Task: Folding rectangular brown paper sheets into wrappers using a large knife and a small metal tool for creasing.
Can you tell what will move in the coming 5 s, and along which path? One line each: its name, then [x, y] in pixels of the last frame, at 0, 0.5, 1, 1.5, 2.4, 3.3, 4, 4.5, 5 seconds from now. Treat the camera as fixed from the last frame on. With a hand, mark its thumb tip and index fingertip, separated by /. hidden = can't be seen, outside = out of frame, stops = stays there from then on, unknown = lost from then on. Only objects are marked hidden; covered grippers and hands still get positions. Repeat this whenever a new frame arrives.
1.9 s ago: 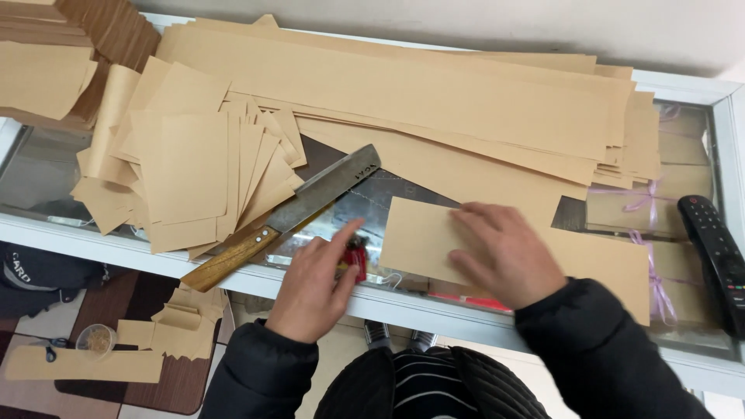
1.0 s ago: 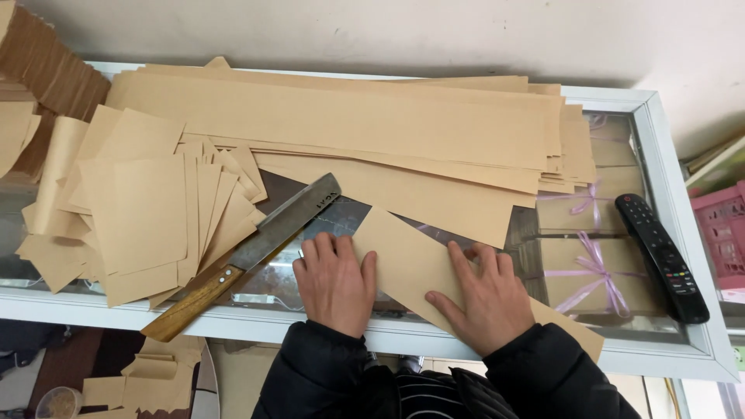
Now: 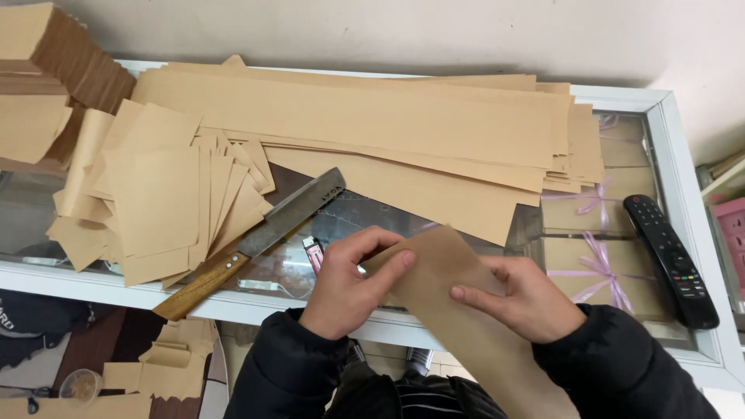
large knife with wooden handle: [261, 237] [261, 237] [253, 244] [293, 263] [303, 264] [366, 252] [361, 251] [357, 256] [343, 257]
folded brown paper sheet: [471, 314] [415, 303] [447, 282] [485, 281] [490, 285] [444, 285] [444, 284] [444, 285] [456, 284]
left hand: [407, 254]/[406, 256] [302, 258]/[300, 255] [244, 269]/[232, 234] [272, 297]/[253, 268] [282, 297]/[267, 267] [351, 272]/[327, 254] [342, 278]/[324, 255] [339, 281]/[321, 257] [325, 283]/[308, 255]
right hand: [454, 292]/[452, 272] [407, 299]/[402, 303] [455, 280]/[443, 283] [494, 272]/[479, 278] [498, 271]/[483, 273] [447, 286]/[441, 292] [450, 286]/[443, 294] [450, 287]/[443, 292] [459, 284]/[453, 292]

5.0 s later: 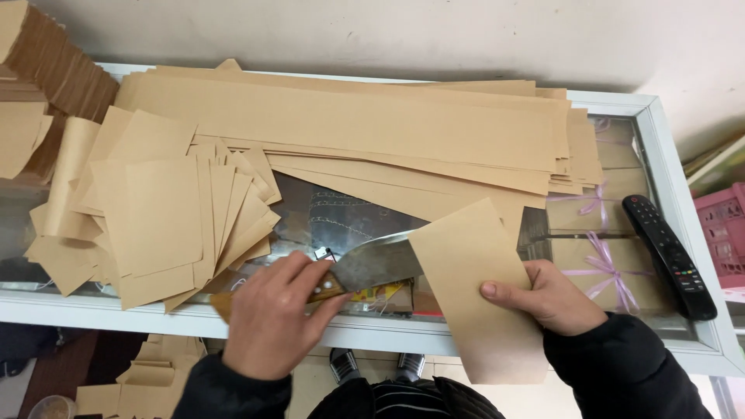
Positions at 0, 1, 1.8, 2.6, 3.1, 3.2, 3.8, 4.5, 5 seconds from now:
large knife with wooden handle: [364, 268] [371, 266] [351, 273] [384, 277] [361, 279] [380, 277] [378, 277] [389, 275] [391, 279]
folded brown paper sheet: [478, 289] [468, 290] [478, 296] [459, 298] [470, 298] [455, 301] [454, 302] [455, 309] [460, 315]
left hand: [350, 296]/[331, 268] [352, 297]/[335, 267] [333, 301]/[315, 268] [371, 301]/[351, 275] [349, 304]/[333, 272] [365, 302]/[350, 273] [365, 302]/[349, 273] [368, 304]/[355, 272] [370, 308]/[358, 277]
right hand: [483, 290]/[475, 297] [478, 295]/[465, 298] [487, 295]/[475, 298] [470, 306]/[458, 309] [479, 304]/[466, 309] [467, 310]/[455, 315] [467, 313]/[455, 317] [468, 324]/[454, 323] [474, 329]/[457, 325]

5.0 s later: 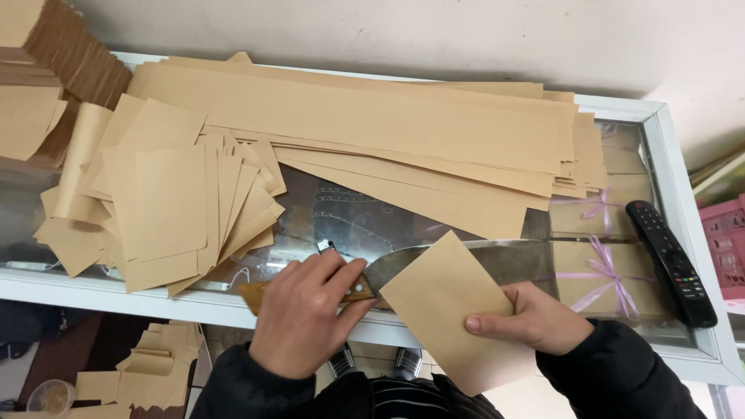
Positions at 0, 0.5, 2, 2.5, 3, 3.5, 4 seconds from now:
large knife with wooden handle: [390, 272] [382, 276] [272, 221] stops
folded brown paper sheet: [458, 311] [464, 312] [442, 229] [386, 232] [440, 255] [443, 259] [447, 257]
left hand: [368, 300]/[357, 268] [358, 303]/[346, 266] [379, 223]/[386, 221] [305, 223]/[312, 232] [463, 292]/[473, 249] [479, 298]/[468, 253] [413, 268]/[412, 230]
right hand: [471, 325]/[454, 322] [477, 327]/[462, 324] [456, 215]/[465, 218] [508, 268]/[507, 278] [497, 258]/[494, 269] [492, 262]/[499, 271] [495, 267]/[498, 274]

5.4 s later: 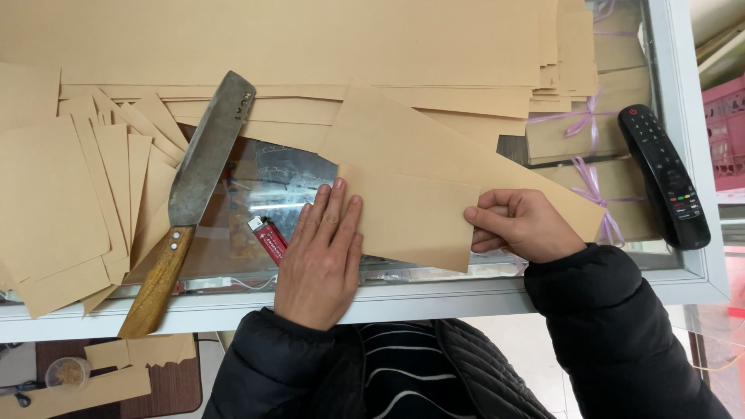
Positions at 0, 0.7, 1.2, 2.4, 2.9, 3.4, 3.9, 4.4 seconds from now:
red lighter: [270, 240] [270, 240] [270, 240] [273, 232] [313, 205] [324, 172] [327, 169] [328, 165]
folded brown paper sheet: [405, 221] [405, 220] [403, 217] [398, 208] stops
left hand: [358, 237]/[359, 199] [359, 238]/[359, 199] [356, 239]/[359, 200] [286, 242]/[242, 199] [320, 214]/[323, 195] [328, 184]/[332, 170] [332, 177]/[333, 166] [332, 179]/[331, 169]
right hand: [468, 216]/[472, 220] [467, 215]/[471, 220] [462, 214]/[469, 220] [348, 237]/[346, 209] [340, 249]/[338, 212] stops

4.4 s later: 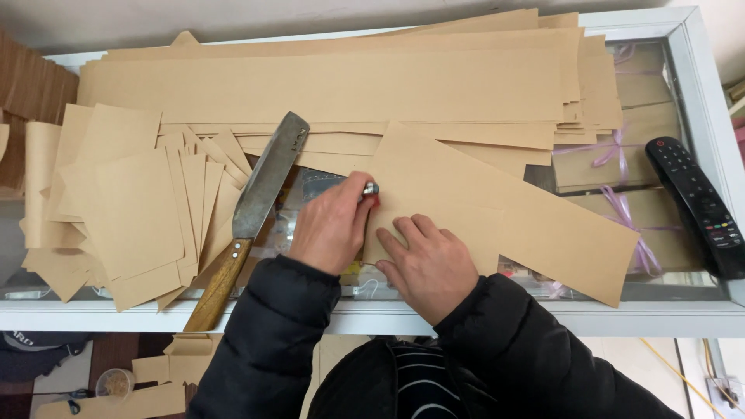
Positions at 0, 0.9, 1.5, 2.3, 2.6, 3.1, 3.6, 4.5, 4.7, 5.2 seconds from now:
large knife with wooden handle: [249, 216] [249, 216] [249, 216] [249, 216] [249, 216] [249, 216] [249, 216] [247, 223] [253, 218] [281, 238]
red lighter: [369, 192] [357, 241] [353, 254] [358, 225] [322, 262] [312, 265] [302, 271] [277, 286] stops
folded brown paper sheet: [433, 230] [430, 233] [430, 233] [427, 230] [430, 234] [437, 241] [408, 261] [446, 228] [478, 216] [502, 215]
left hand: [372, 204]/[372, 195] [361, 250]/[360, 246] [356, 261]/[358, 255] [366, 234]/[362, 230] [327, 269]/[326, 237] [335, 256]/[313, 213] [362, 265]/[365, 257] [257, 255]/[222, 232] [253, 259]/[213, 232] [269, 282]/[239, 251]
right hand: [379, 263]/[381, 234] [381, 265]/[382, 235] [382, 267]/[383, 236] [387, 269]/[387, 234] [431, 252]/[436, 207] [458, 239]/[463, 215] [443, 268]/[444, 209] [461, 251]/[451, 246] [495, 229]/[478, 232] [518, 231]/[501, 228]

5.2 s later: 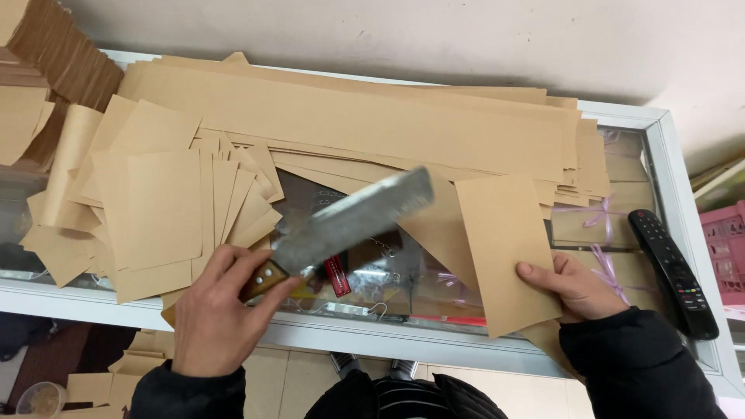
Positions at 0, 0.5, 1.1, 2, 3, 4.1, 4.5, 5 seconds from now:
large knife with wooden handle: [303, 247] [322, 256] [325, 259] [321, 258] [385, 248] [352, 265] [376, 264] [387, 266]
folded brown paper sheet: [508, 254] [507, 255] [508, 257] [510, 259] [461, 274] [486, 276] [471, 284] [463, 288]
left hand: [297, 284]/[272, 250] [310, 292]/[288, 265] [312, 292]/[290, 265] [310, 292]/[286, 264] [375, 275]/[352, 255] [342, 293]/[321, 262] [361, 295]/[342, 263] [374, 295]/[354, 263]
right hand: [522, 269]/[504, 266] [523, 269]/[505, 266] [523, 271]/[505, 268] [525, 274]/[506, 270] [477, 292]/[462, 287] [499, 294]/[485, 293] [489, 302]/[470, 296] [483, 306]/[467, 305]

